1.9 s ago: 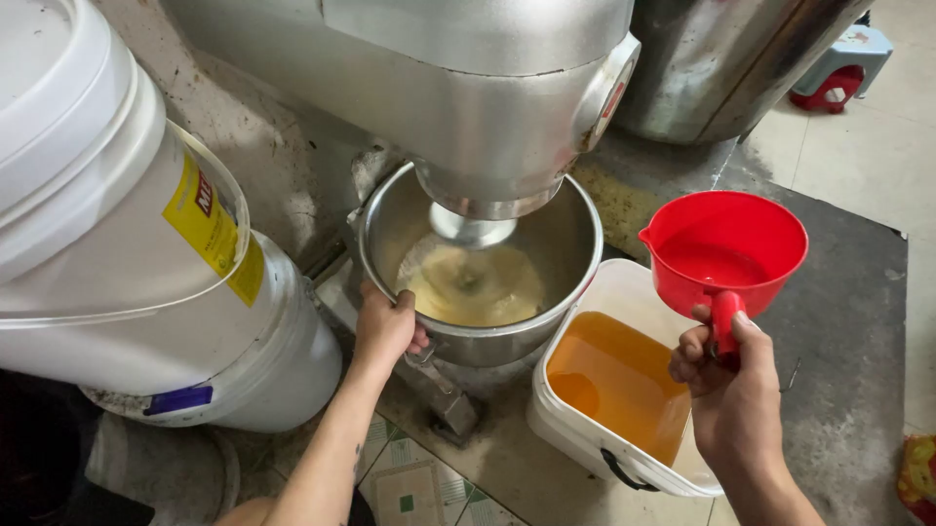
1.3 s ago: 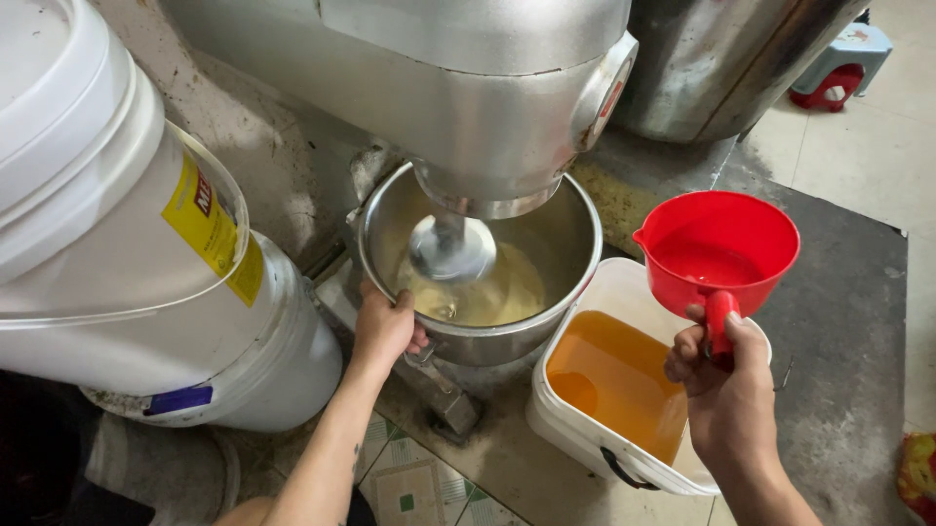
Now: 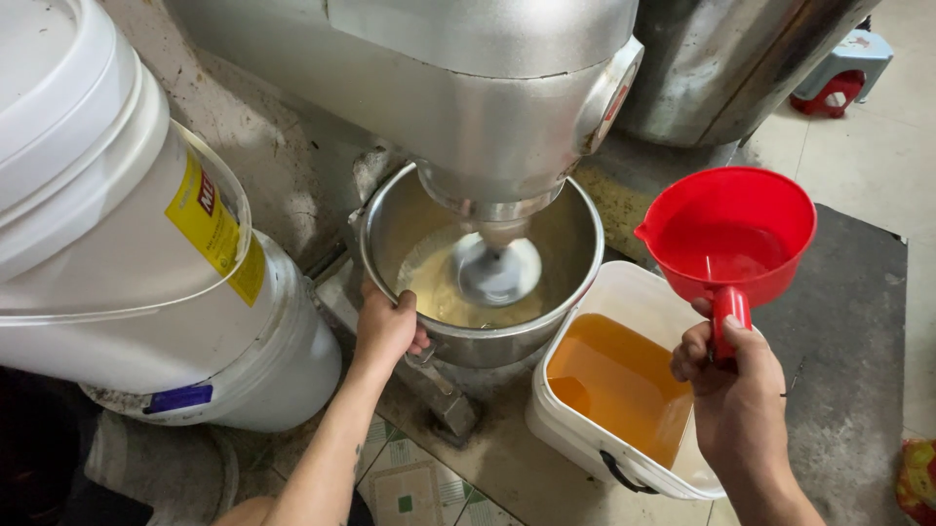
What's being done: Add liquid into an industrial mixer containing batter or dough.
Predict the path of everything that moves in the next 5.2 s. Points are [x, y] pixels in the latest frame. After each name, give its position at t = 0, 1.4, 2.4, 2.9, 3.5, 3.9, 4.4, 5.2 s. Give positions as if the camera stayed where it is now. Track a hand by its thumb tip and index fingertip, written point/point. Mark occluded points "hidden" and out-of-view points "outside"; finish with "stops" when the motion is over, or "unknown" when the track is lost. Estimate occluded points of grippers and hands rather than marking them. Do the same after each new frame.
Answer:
red plastic scoop with handle: [728, 244] [647, 226] [648, 222] [676, 232] [733, 267] [735, 264] [727, 258] [729, 255]
right hand: [732, 322]/[698, 306] [642, 327]/[630, 301] [641, 329]/[631, 301] [698, 312]/[660, 298] [747, 326]/[706, 318] [749, 325]/[710, 317] [739, 321]/[699, 313] [740, 321]/[698, 311]

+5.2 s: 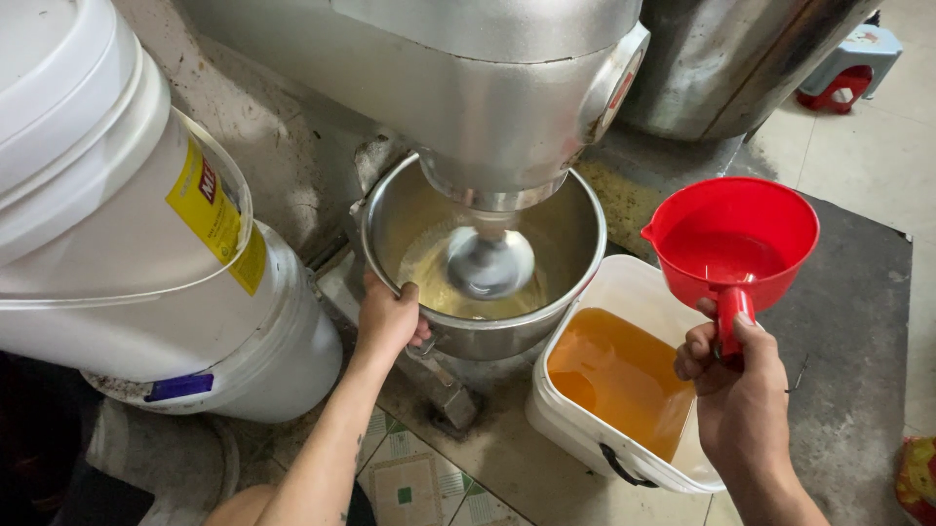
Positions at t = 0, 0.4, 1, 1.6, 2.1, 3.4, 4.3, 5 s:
red plastic scoop with handle: [733, 250] [734, 248] [730, 244] [693, 215] [666, 214] [651, 217] [722, 236] [749, 268]
left hand: [410, 291]/[392, 278] [410, 289]/[390, 273] [407, 290]/[378, 262] [411, 291]/[380, 268] [411, 289]/[392, 279] stops
right hand: [743, 315]/[701, 305] [743, 316]/[700, 303] [737, 317]/[698, 304] [700, 311]/[675, 288] [663, 316]/[650, 295] [647, 322]/[635, 299] [737, 318]/[696, 302] [762, 325]/[720, 320]

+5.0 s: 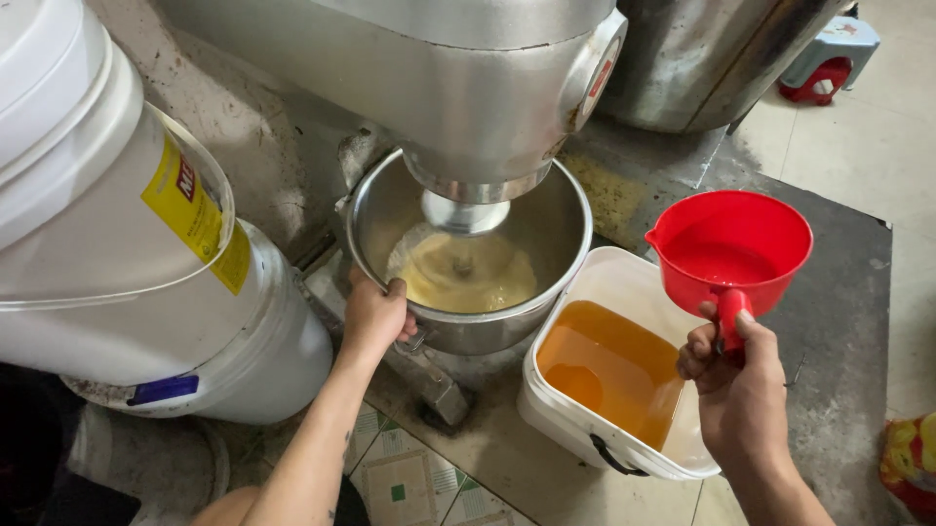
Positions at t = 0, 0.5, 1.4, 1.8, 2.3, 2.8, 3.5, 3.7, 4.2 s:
red plastic scoop with handle: [731, 259] [718, 253] [711, 249] [709, 247] [706, 244] [705, 222] [645, 208] [643, 208] [636, 207]
right hand: [745, 314]/[704, 311] [733, 307]/[695, 304] [725, 307]/[686, 301] [722, 307]/[684, 301] [720, 309]/[682, 299] [711, 306]/[681, 286] [643, 310]/[629, 286] [639, 313]/[627, 290] [632, 313]/[619, 288]

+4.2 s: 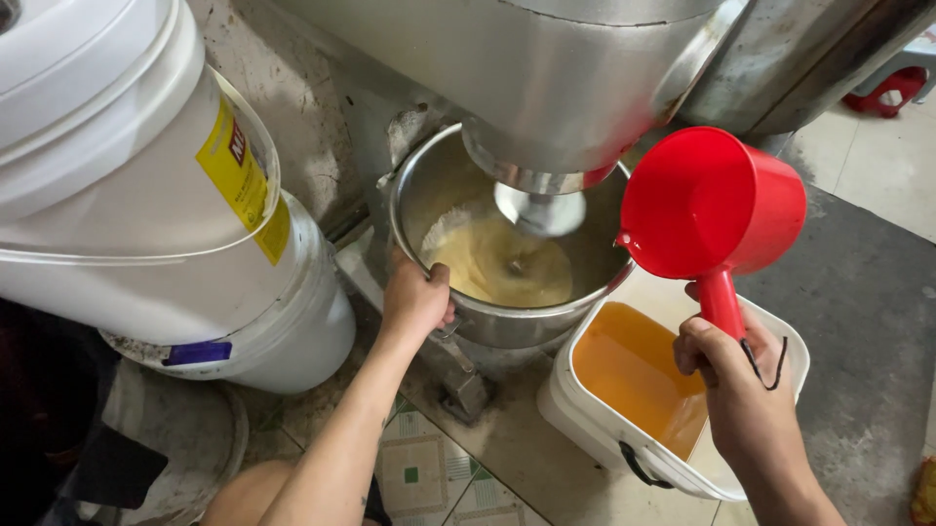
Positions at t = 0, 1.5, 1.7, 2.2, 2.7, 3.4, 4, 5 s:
red plastic scoop with handle: [712, 213] [774, 236] [798, 256] [806, 271] [794, 263] [787, 255] [792, 252] [801, 235]
right hand: [697, 326]/[680, 297] [785, 325]/[741, 308] [803, 333]/[760, 319] [816, 335]/[768, 324] [803, 331]/[758, 321] [794, 329]/[748, 315] [797, 330]/[751, 315] [798, 331]/[759, 307]

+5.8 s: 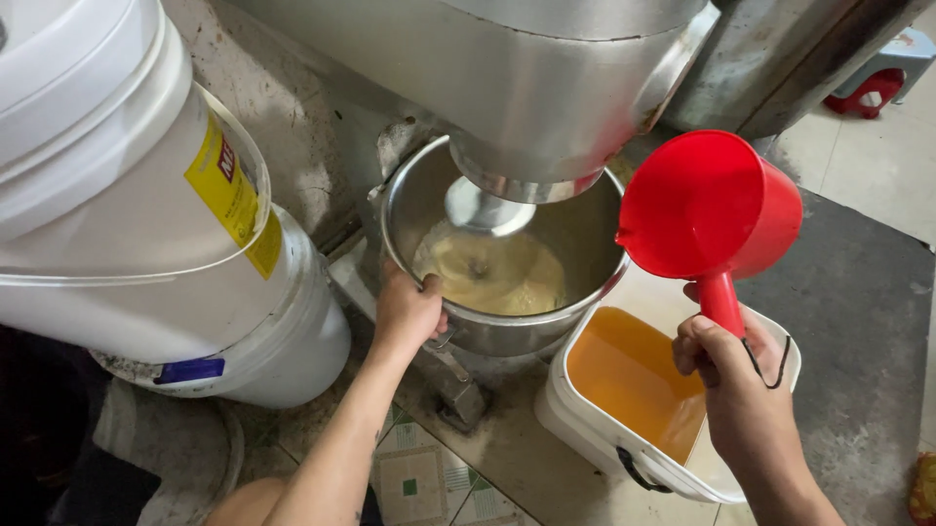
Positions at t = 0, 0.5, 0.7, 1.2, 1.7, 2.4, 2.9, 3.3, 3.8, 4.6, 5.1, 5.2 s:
red plastic scoop with handle: [709, 216] [693, 216] [693, 216] [693, 216] [698, 216] [761, 255] [782, 273] [774, 264] [768, 263] [762, 263] [762, 259] [769, 256]
left hand: [433, 281]/[412, 268] [429, 280]/[402, 261] [432, 277]/[407, 266] [431, 280]/[410, 267] [431, 281]/[407, 265] [432, 281]/[395, 250] [427, 277]/[406, 274] [426, 279]/[399, 262] [429, 277]/[403, 271] [429, 279]/[405, 273] stops
right hand: [699, 323]/[681, 298] [682, 327]/[669, 299] [681, 327]/[667, 297] [681, 325]/[667, 298] [693, 322]/[673, 299] [779, 327]/[736, 315] [801, 335]/[753, 324] [790, 329]/[745, 318] [780, 327]/[737, 317] [786, 329]/[740, 317] [786, 323]/[742, 313] [790, 317]/[748, 307]

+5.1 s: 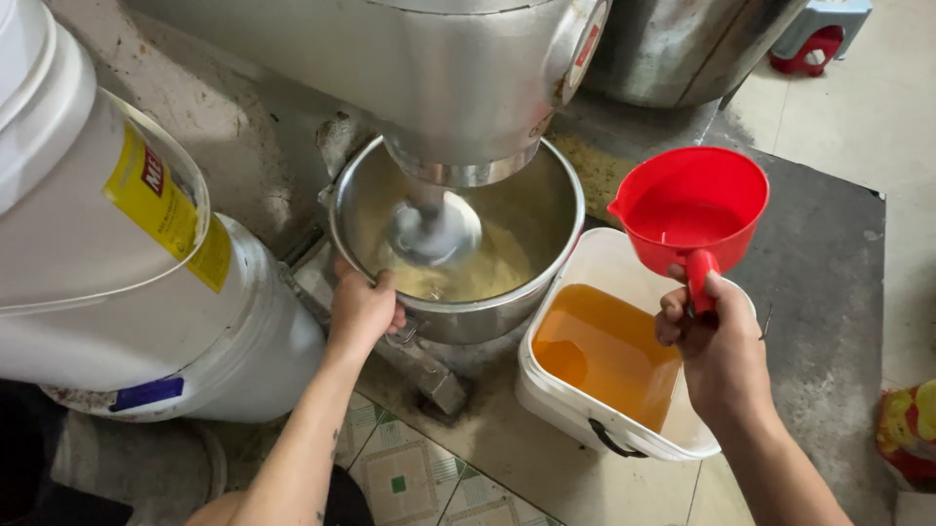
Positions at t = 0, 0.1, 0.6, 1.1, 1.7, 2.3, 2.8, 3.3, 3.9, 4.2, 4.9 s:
red plastic scoop with handle: [690, 219] [697, 215] [692, 183] [652, 179] [617, 187] [610, 187] [610, 183] [616, 183] [721, 249] [658, 321] [652, 326]
left hand: [387, 276]/[364, 274] [386, 276]/[367, 277] [384, 278]/[361, 267] [382, 275]/[359, 261] [384, 275]/[357, 269] [382, 276]/[343, 256] [381, 274]/[350, 262] [382, 274]/[351, 263] [382, 276]/[383, 292] [373, 275]/[356, 281] [378, 278]/[356, 274]
right hand: [717, 277]/[679, 273] [720, 271]/[683, 267] [704, 268]/[671, 251] [654, 277]/[632, 260] [620, 285]/[606, 271] [608, 286]/[599, 274] [611, 285]/[600, 269] [632, 275]/[608, 259] [745, 305]/[711, 310] [655, 366]/[665, 388] [649, 371]/[671, 384]

